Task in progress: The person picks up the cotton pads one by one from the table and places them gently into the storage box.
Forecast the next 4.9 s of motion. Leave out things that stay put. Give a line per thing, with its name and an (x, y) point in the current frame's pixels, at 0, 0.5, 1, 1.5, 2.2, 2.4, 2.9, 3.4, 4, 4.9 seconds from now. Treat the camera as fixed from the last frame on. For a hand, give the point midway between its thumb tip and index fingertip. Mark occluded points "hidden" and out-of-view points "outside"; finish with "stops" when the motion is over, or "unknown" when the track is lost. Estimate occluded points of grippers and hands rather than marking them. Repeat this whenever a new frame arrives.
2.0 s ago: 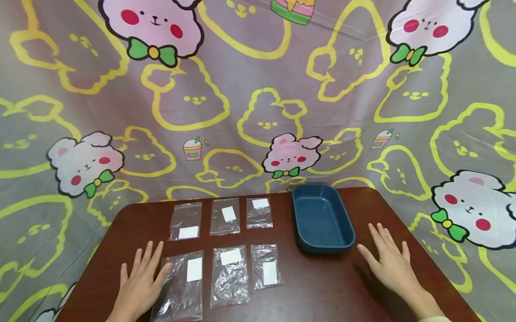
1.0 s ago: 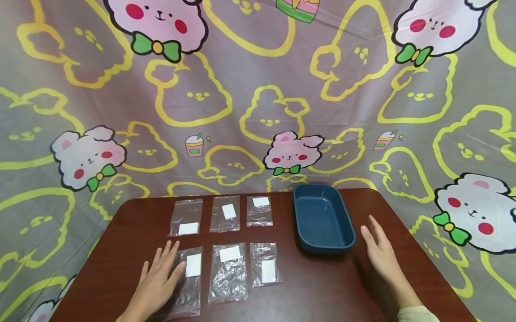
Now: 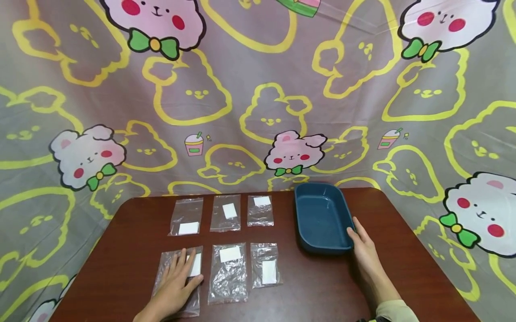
clear zip bag with white cotton pad: (177, 282) (179, 279) (178, 278) (178, 276) (176, 254) (178, 250) (186, 246) (193, 244) (201, 242) (213, 239)
left hand: (198, 263) (196, 265) (192, 264) (189, 262) (187, 239) (189, 235) (197, 232) unknown

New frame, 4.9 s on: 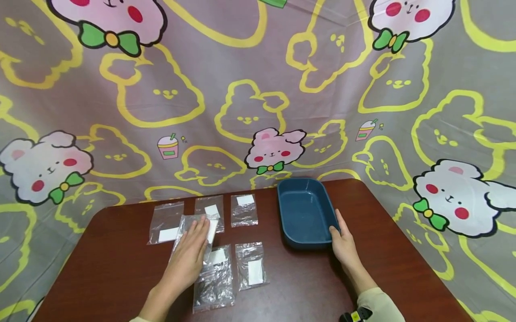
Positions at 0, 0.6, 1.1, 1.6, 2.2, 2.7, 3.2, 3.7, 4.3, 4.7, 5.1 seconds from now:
clear zip bag with white cotton pad: (193, 248) (203, 245) (211, 243) (216, 243) (222, 241) (228, 238) (233, 237) (239, 236) (248, 233) (254, 232) (261, 228)
left hand: (208, 231) (216, 231) (225, 229) (229, 227) (236, 227) (241, 226) (246, 225) (253, 224) unknown

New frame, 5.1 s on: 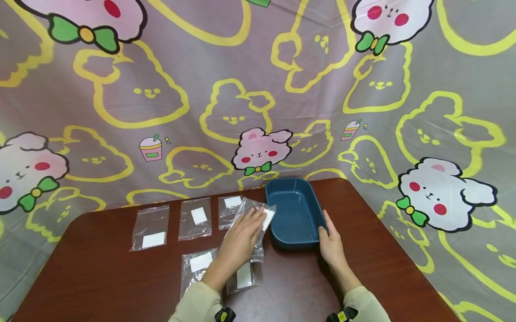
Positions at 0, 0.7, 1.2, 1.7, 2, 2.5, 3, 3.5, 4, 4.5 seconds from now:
clear zip bag with white cotton pad: (249, 230) (265, 222) (281, 216) (292, 212) (293, 212) (295, 216) stops
left hand: (265, 222) (281, 212) (296, 206) (308, 200) (309, 200) (310, 199) (308, 201) (301, 203) (284, 208) (257, 212)

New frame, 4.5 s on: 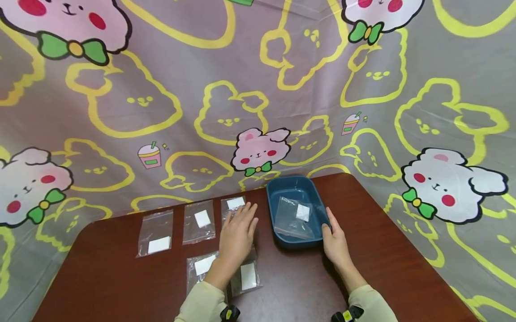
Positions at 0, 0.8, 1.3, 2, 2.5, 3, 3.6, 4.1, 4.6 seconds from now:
crinkled clear zip bag with white cotton pad: (202, 281) (202, 281) (202, 281) (202, 281) (202, 281) (202, 282) (201, 280) (198, 275) (195, 263)
left hand: (257, 212) (203, 235) (200, 248) (211, 259) (214, 265) (213, 265) (209, 264) (205, 257) (202, 245)

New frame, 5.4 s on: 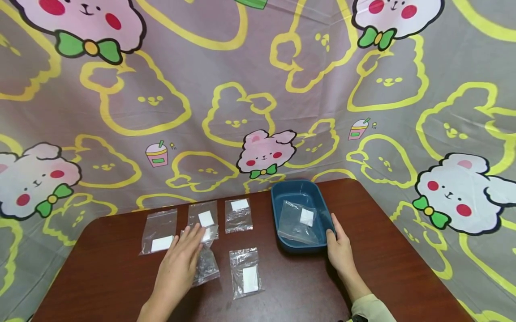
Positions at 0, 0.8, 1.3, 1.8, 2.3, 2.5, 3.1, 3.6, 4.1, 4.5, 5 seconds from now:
crinkled clear zip bag with white cotton pad: (198, 256) (203, 255) (208, 253) (215, 249) (218, 247) (221, 246) (229, 243) (240, 240) (247, 236) (256, 234) (264, 231)
left hand: (203, 238) (209, 237) (214, 234) (219, 231) (225, 229) (228, 227) (234, 225) (247, 222) (255, 219) (264, 217) (273, 215)

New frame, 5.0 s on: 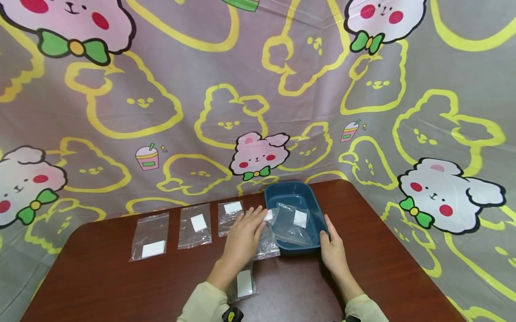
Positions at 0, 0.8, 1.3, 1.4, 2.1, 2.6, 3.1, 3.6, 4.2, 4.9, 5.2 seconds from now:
crinkled clear zip bag with white cotton pad: (258, 233) (274, 226) (283, 221) (285, 220) (291, 216) (294, 224) stops
left hand: (266, 217) (281, 209) (291, 205) (292, 204) (299, 199) (300, 199) (298, 203) (287, 211) (274, 223) (254, 248) (251, 260)

